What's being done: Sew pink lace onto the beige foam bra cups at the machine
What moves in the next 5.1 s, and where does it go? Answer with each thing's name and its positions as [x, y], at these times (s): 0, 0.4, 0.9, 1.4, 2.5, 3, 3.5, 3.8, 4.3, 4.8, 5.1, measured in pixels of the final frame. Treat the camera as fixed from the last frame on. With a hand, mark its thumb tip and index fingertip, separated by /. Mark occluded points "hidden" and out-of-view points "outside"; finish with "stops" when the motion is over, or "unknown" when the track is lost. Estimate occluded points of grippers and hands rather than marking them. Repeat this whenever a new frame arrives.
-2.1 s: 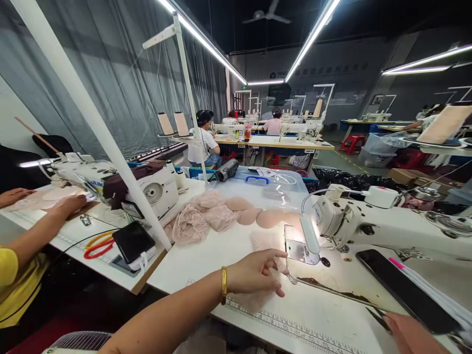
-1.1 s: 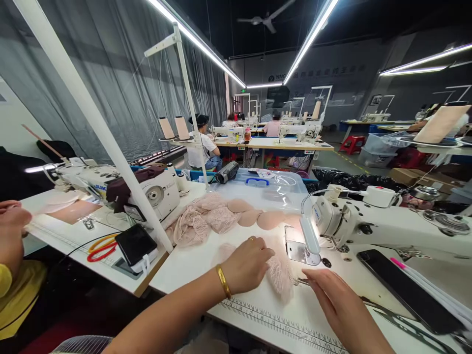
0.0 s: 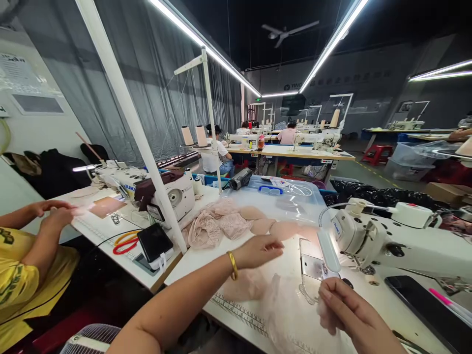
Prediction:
pink lace piece: [296, 303] [297, 309] [301, 318] [302, 337] hidden hidden [294, 292] [302, 316] [290, 303] [306, 278] [305, 269]
beige foam bra cup: [251, 212] [249, 217] [279, 237] [301, 311] [277, 230] [265, 224] [266, 226] [299, 284] [309, 285] [313, 282] [315, 276]
left hand: [278, 252]/[281, 249] [258, 222]/[257, 217] [274, 229]/[273, 230] [319, 313]/[314, 294] [283, 238]/[282, 231] [269, 228]/[265, 223] [263, 222]/[265, 223] [280, 268]/[284, 266] [301, 292]/[300, 281] [296, 289]/[295, 289] [301, 281]/[297, 282]

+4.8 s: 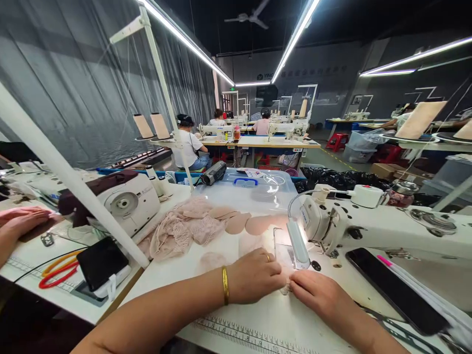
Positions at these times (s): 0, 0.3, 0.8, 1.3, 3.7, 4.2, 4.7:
pink lace piece: [279, 273] [278, 264] [275, 263] [277, 263] [296, 325] [303, 324] [325, 338]
beige foam bra cup: [285, 279] [286, 273] [285, 272] [288, 274] [303, 325] [309, 325] [316, 328]
left hand: [270, 286]/[269, 287] [275, 276]/[271, 278] [279, 275]/[277, 276] [281, 279]/[283, 280] [286, 289]/[289, 288] [292, 286]/[297, 291] outside/[297, 353]

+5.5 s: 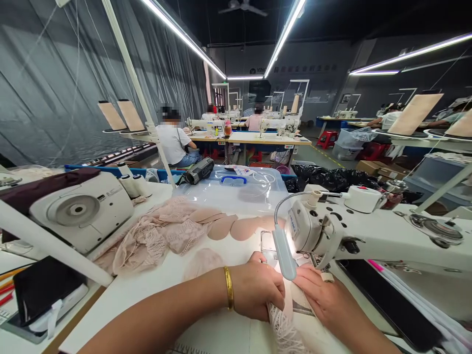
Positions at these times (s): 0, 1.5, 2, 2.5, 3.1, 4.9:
pink lace piece: [286, 320] [293, 299] [292, 283] [291, 279] [289, 272] [288, 268]
beige foam bra cup: [289, 300] [287, 286] [289, 276] [290, 274] [289, 287] [291, 280]
left hand: [277, 318]/[272, 316] [260, 277]/[262, 284] [274, 271]/[272, 283] [275, 289]/[276, 286] [267, 292]/[269, 287] [270, 274]/[272, 281]
right hand: [304, 286]/[287, 280] [305, 299]/[291, 300] [312, 285]/[296, 276] [313, 281]/[299, 271] [312, 285]/[292, 271] [311, 279]/[300, 271]

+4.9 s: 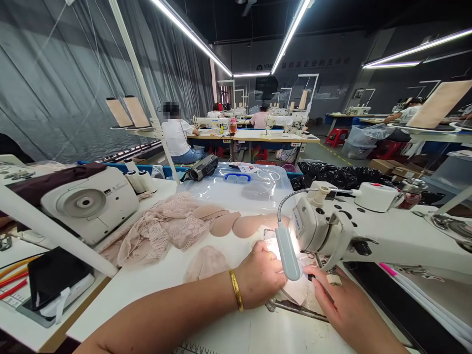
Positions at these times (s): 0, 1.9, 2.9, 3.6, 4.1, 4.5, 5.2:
pink lace piece: [291, 267] [270, 238] stops
pink lace piece: [206, 265] [224, 293] [242, 333] [250, 333] [251, 326] [254, 328] [259, 344]
beige foam bra cup: [294, 280] [272, 235] stops
beige foam bra cup: [208, 211] [208, 211] [208, 211] [208, 211] [208, 211] [216, 216] [239, 329]
left hand: [272, 273]/[274, 280] [234, 292]/[241, 283] [236, 269]/[231, 255] [236, 222]/[237, 219] [218, 216]/[216, 210] [219, 209]/[217, 206] [242, 348]/[249, 344]

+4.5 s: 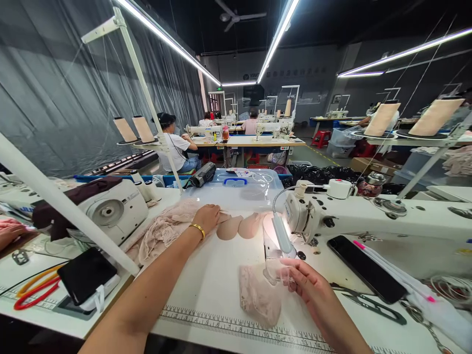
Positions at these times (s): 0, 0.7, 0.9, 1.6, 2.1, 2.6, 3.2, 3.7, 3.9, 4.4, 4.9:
pink lace piece: [262, 292] [267, 303] [265, 303] [257, 309] [263, 315] [259, 317] [267, 271] [268, 262] [265, 257] [265, 257] [270, 256]
beige foam bra cup: [220, 216] [250, 302] [244, 301] [239, 306] [248, 316] [254, 304] [269, 267] [278, 266] [281, 266] stops
left hand: [223, 209]/[221, 207] [254, 311]/[259, 308] [245, 314]/[251, 312] [243, 311]/[244, 302] [262, 302]/[254, 300] [265, 291]/[257, 289] [257, 274]/[257, 266] [267, 269]/[268, 271] [270, 266]/[268, 268] [271, 265]/[270, 268] [281, 260]/[272, 260]
right hand: [292, 264]/[281, 263] [287, 280]/[286, 265] [294, 272]/[294, 262] [274, 289]/[278, 294] [275, 287]/[281, 292] [279, 278]/[279, 271] [291, 281]/[285, 269] [291, 267]/[283, 274] [298, 267]/[283, 266] [299, 269]/[284, 267] [300, 264]/[294, 271]

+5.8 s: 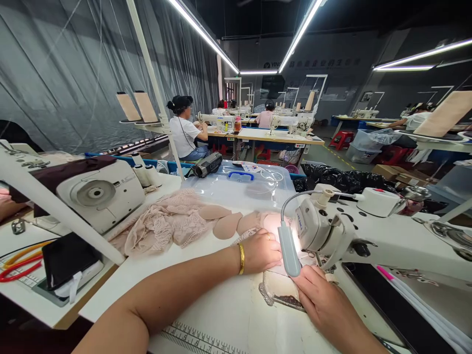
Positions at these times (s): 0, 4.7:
pink lace piece: [277, 251] [296, 326]
beige foam bra cup: [284, 261] [295, 300]
left hand: [279, 262]/[272, 262] [273, 316]/[280, 319]
right hand: [301, 285]/[294, 291] [308, 285]/[292, 279]

